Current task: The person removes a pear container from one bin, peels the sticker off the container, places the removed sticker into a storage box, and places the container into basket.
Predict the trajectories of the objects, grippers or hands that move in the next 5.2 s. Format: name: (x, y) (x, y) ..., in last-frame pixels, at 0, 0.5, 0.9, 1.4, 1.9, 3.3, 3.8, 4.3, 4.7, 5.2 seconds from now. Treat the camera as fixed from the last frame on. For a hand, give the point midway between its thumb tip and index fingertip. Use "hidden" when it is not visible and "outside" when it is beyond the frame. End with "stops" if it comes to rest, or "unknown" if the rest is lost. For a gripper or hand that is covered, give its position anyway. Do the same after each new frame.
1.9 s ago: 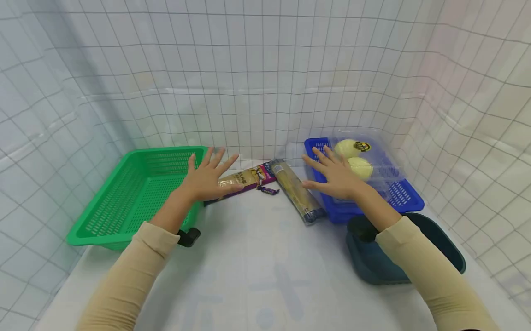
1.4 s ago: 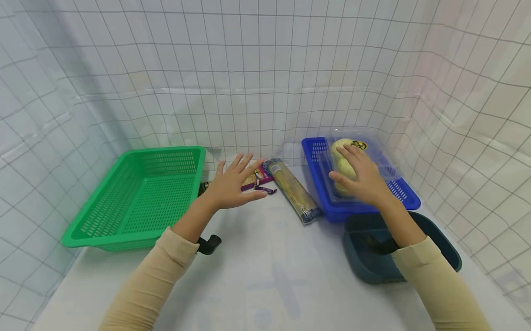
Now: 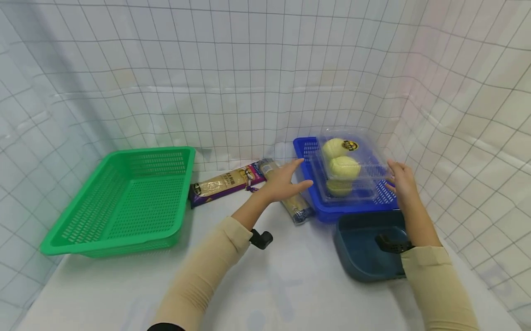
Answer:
clear plastic container with two pears: (348, 159) (348, 159) (347, 159) (347, 159) (346, 157) (339, 158) (324, 166) (313, 177) (304, 185) (294, 191)
black and yellow oval sticker: (350, 145) (350, 145) (349, 145) (350, 144) (349, 141) (341, 142) (326, 150) (312, 162) (303, 169) (294, 177)
left hand: (300, 170) (314, 174) (319, 174) (324, 173) (325, 169) (295, 161) (265, 157) (257, 159) (249, 170) (237, 183)
right hand: (385, 160) (375, 165) (377, 167) (374, 167) (376, 161) (373, 159) (365, 163) (354, 168) (344, 169) (333, 167)

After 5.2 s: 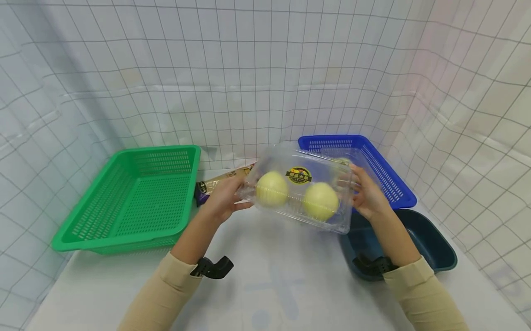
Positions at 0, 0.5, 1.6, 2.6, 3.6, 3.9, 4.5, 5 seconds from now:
clear plastic container with two pears: (299, 189) (287, 199) (267, 220) (257, 226) stops
black and yellow oval sticker: (299, 176) (287, 188) (265, 210) (256, 217) stops
left hand: (242, 181) (228, 200) (210, 233) (205, 243) (207, 246) stops
right hand: (338, 165) (328, 171) (299, 187) (283, 196) (282, 199) (283, 201) (284, 195) (268, 212)

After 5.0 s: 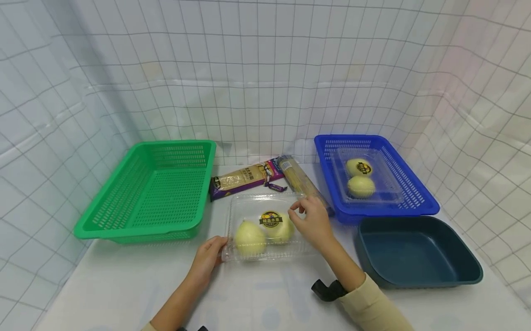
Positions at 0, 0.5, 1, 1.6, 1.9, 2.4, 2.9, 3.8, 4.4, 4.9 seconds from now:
black and yellow oval sticker: (270, 219) (270, 219) (270, 219) (269, 218) (270, 218) (269, 219) (271, 218) (288, 214) (307, 210) (323, 211)
right hand: (281, 211) (272, 218) (273, 219) (272, 219) (272, 219) (273, 219) (274, 220) (291, 217) (310, 215) (326, 215)

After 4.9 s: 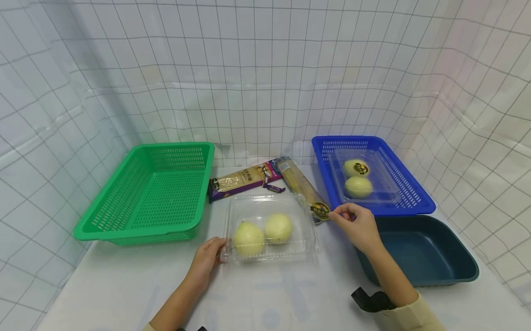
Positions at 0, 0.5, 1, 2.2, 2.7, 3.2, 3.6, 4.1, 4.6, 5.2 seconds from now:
black and yellow oval sticker: (321, 211) (339, 213) (357, 212) (375, 240) (377, 242) stops
right hand: (324, 215) (341, 217) (359, 215) (376, 240) (381, 244) (381, 248) (380, 243) (371, 233) (352, 229) (323, 233)

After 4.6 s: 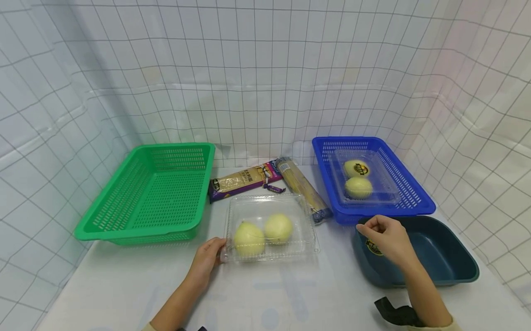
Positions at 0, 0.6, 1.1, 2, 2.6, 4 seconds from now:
clear plastic container with two pears: (270, 229) (270, 229) (270, 229) (268, 229) (269, 228) (263, 269)
left hand: (220, 244) (219, 244) (220, 244) (218, 243) (218, 244) (207, 249)
right hand: (352, 229) (323, 233) (309, 224) (304, 228) (304, 228) (294, 252)

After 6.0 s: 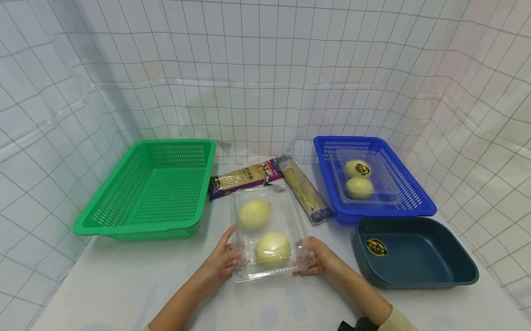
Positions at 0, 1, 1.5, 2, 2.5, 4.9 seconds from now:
clear plastic container with two pears: (268, 233) (260, 217) (244, 201) (214, 184) (185, 173) (156, 185)
left hand: (229, 237) (215, 220) (195, 202) (163, 183) (138, 171) (114, 189)
right hand: (291, 243) (287, 224) (273, 207) (242, 194) (218, 180) (169, 189)

